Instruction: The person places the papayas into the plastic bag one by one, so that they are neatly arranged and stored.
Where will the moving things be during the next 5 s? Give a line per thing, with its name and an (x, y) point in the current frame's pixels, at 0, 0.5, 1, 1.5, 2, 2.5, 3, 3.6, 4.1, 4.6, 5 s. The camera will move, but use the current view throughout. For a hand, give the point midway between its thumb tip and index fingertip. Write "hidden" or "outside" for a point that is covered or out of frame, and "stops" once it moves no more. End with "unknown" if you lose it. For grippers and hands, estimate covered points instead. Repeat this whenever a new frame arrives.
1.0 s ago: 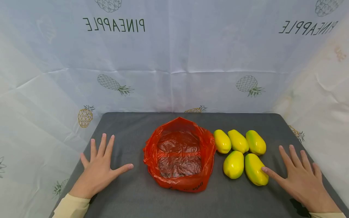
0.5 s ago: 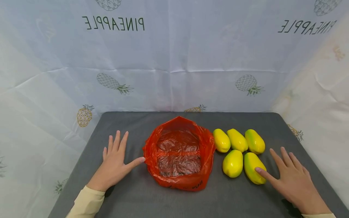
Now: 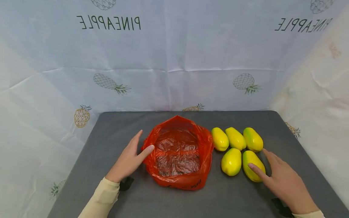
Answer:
yellow papaya: (253, 166) (253, 166) (252, 165) (253, 166) (248, 153) (219, 136) (190, 131) (168, 138) stops
left hand: (145, 139) (148, 139) (147, 141) (148, 141) (150, 142) (150, 143) stops
right hand: (260, 158) (254, 161) (252, 162) (253, 163) (246, 151) (218, 135) (188, 132) (165, 139) stops

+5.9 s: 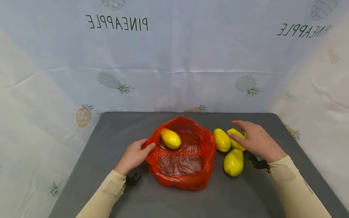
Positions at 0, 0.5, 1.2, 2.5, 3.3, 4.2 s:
yellow papaya: (252, 140) (252, 140) (254, 140) (257, 141) (259, 136) (222, 126)
right hand: (231, 130) (251, 133) (257, 135) (262, 137) (264, 132) (222, 124)

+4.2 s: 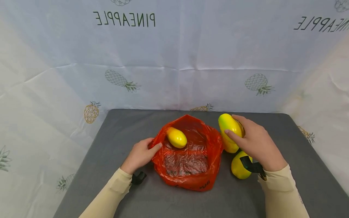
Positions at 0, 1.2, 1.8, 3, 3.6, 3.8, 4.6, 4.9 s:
yellow papaya: (230, 127) (173, 151) (169, 156) (171, 158) (174, 161) stops
right hand: (230, 125) (170, 151) (167, 157) (169, 159) (213, 133) (235, 129) (249, 134) (248, 136)

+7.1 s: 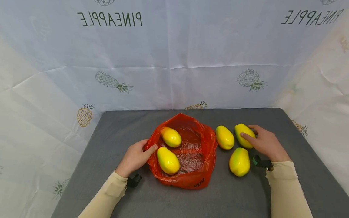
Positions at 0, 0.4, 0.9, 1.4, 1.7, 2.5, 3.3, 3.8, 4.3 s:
yellow papaya: (245, 136) (245, 134) (240, 132) (233, 123) (218, 117) (185, 128) (179, 130) stops
right hand: (248, 131) (248, 130) (243, 128) (234, 118) (218, 114) (184, 126) (179, 130) stops

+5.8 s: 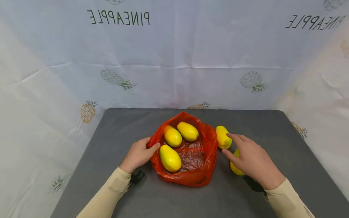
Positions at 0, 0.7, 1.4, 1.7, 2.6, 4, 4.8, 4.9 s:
yellow papaya: (237, 163) (239, 161) (236, 160) (235, 162) (235, 151) (188, 153) (188, 159) (188, 159)
right hand: (225, 146) (238, 156) (235, 157) (232, 158) (231, 149) (185, 155) (185, 161) (186, 161)

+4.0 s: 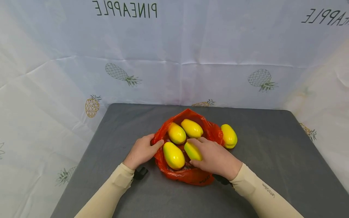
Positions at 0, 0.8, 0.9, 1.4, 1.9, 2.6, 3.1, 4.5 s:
yellow papaya: (193, 151) (193, 158) (193, 158) (194, 160) (198, 161) stops
yellow papaya: (229, 136) (229, 136) (229, 136) (229, 136) (229, 136) (229, 136) (229, 136) (235, 130)
right hand: (190, 153) (190, 160) (190, 160) (192, 163) (197, 145) (230, 125) (231, 131) (234, 125)

